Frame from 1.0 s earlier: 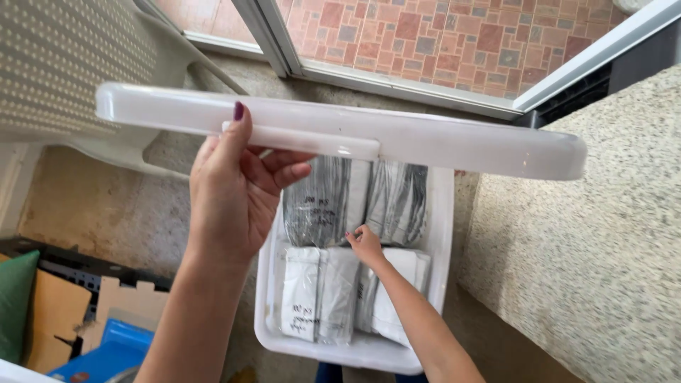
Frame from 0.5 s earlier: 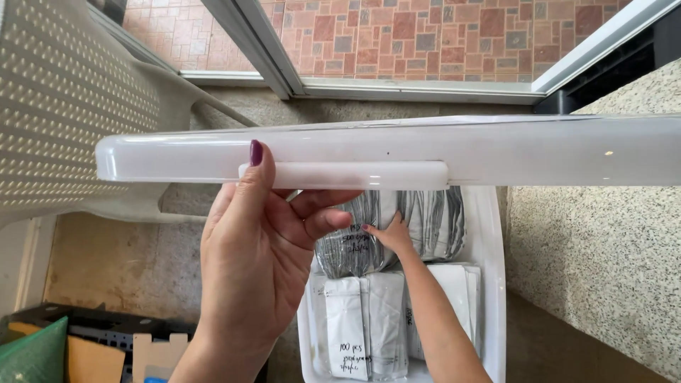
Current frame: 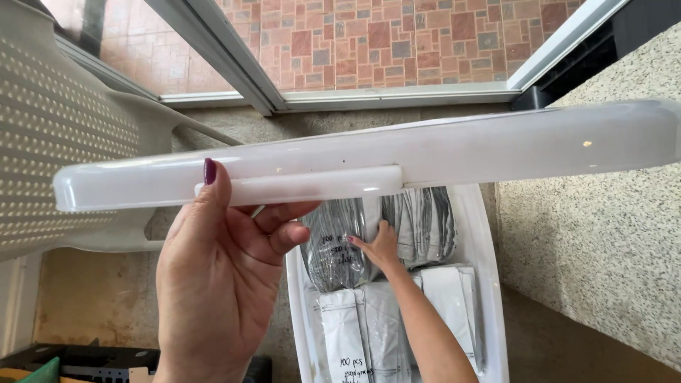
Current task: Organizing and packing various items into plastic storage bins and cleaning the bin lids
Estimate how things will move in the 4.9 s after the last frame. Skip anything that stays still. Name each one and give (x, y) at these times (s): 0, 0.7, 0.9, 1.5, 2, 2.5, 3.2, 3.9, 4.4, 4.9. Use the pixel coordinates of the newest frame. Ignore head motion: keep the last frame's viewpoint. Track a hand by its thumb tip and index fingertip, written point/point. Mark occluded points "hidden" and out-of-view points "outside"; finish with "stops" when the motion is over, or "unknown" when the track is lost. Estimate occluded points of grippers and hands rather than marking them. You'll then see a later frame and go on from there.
translucent white plastic bin lid with taped labels: (362, 157) (360, 159) (366, 152) (378, 156) (377, 99) (366, 69) (393, 77) (386, 163) (372, 210) (386, 257)
left hand: (219, 170)/(252, 169) (219, 177)/(253, 175) (218, 177)/(254, 179) (253, 178)/(276, 159) (275, 99)/(304, 102) (259, 65)/(287, 67) (285, 64)/(294, 70) (314, 180)/(332, 179) outside/(338, 356) outside
right hand: (349, 238)/(375, 226) (354, 219)/(398, 204) (349, 218)/(370, 188) (334, 208)/(353, 184) (329, 204)/(348, 171) (325, 203)/(343, 171) (332, 249)/(346, 211) (342, 371)/(330, 325) (471, 335)/(459, 316) (507, 319)/(509, 308)

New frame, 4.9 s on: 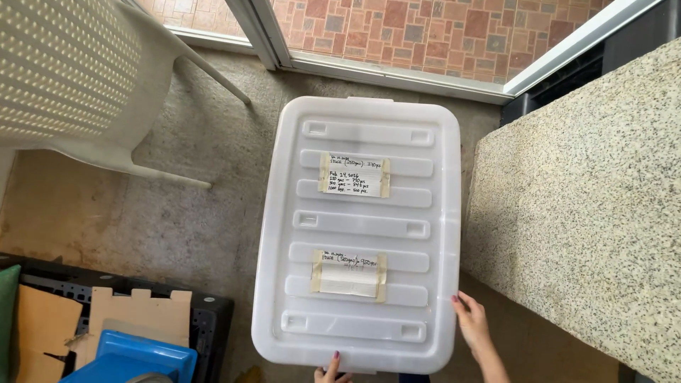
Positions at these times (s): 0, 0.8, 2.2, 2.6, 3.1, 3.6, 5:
left hand: (336, 351)/(329, 361) (273, 263)/(264, 260) (400, 210)/(398, 166) (401, 205)/(397, 164) (402, 205)/(399, 163) (399, 206)/(397, 165) (398, 212)/(397, 165)
right hand: (454, 297)/(457, 290) (454, 243)/(452, 251) (471, 139)/(465, 152) (441, 110)/(432, 126) (382, 83)/(392, 102) (368, 95)/(382, 92) (410, 249)/(417, 237)

